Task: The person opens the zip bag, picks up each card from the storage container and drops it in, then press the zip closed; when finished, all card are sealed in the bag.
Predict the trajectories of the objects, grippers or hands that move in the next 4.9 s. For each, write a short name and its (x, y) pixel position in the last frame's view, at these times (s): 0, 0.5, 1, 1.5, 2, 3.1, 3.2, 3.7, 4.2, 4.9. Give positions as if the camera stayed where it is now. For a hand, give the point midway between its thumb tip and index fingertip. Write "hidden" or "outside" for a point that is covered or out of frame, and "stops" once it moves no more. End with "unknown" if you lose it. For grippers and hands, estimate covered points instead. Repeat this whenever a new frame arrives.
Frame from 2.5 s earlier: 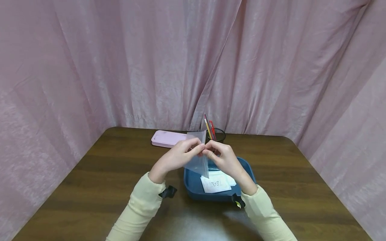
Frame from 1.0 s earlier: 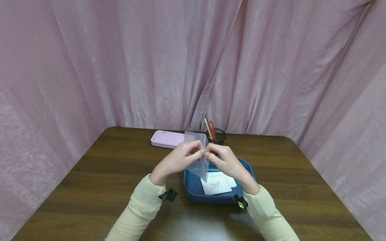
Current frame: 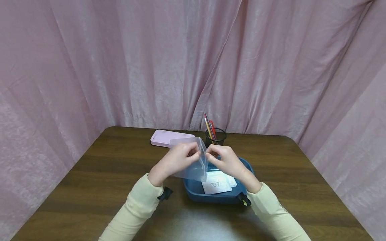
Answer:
clear plastic zip bag: (188, 159) (187, 166) (190, 167) (187, 164) (187, 162) (195, 163) (196, 162) (195, 160) (192, 158) (183, 154)
left hand: (197, 155) (189, 159) (185, 159) (191, 156) (197, 153) (202, 168) (202, 168) (202, 161) (196, 158) (190, 156)
right hand: (204, 156) (210, 158) (214, 161) (205, 156) (201, 162) (202, 167) (202, 166) (203, 165) (205, 163) (211, 176)

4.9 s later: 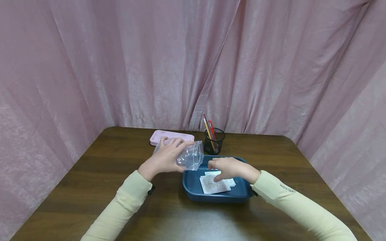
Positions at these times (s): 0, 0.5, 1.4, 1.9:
white card with drawing: (215, 185) (214, 184) (213, 180) (213, 172)
right hand: (210, 176) (212, 184) (209, 181) (210, 172)

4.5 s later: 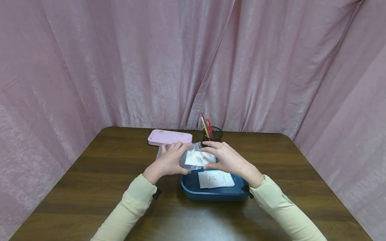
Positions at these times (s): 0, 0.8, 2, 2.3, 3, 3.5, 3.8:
white card with drawing: (200, 159) (198, 155) (187, 157) (186, 156) (185, 154) stops
right hand: (201, 159) (207, 154) (207, 162) (209, 174) (210, 180) (209, 179) (209, 176)

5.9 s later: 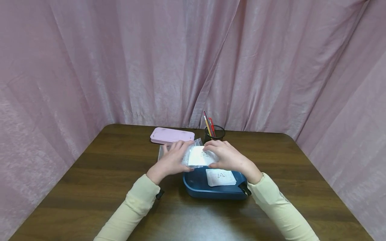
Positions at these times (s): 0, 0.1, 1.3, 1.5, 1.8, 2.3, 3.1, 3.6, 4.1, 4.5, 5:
white card with drawing: (203, 156) (201, 157) (197, 154) (196, 155) (194, 156) (191, 157) (187, 157) stops
white card with drawing: (220, 177) (220, 177) (220, 177) (220, 177) (220, 177) (220, 177) (220, 177) (220, 177) (219, 175) (217, 167) (214, 156)
right hand: (204, 159) (202, 160) (207, 157) (206, 157) (203, 157) (203, 157) (214, 171) (216, 176) (214, 175) (212, 167) (211, 157)

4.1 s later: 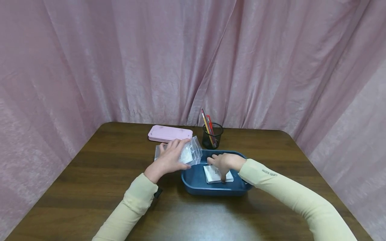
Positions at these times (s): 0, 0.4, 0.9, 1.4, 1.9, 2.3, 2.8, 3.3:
white card with drawing: (217, 173) (215, 164) (212, 153) (215, 147) (208, 145) (201, 149) (198, 151) (199, 147)
right hand: (212, 173) (210, 165) (209, 155) (212, 149) (205, 148) (200, 152) (198, 151) (209, 145)

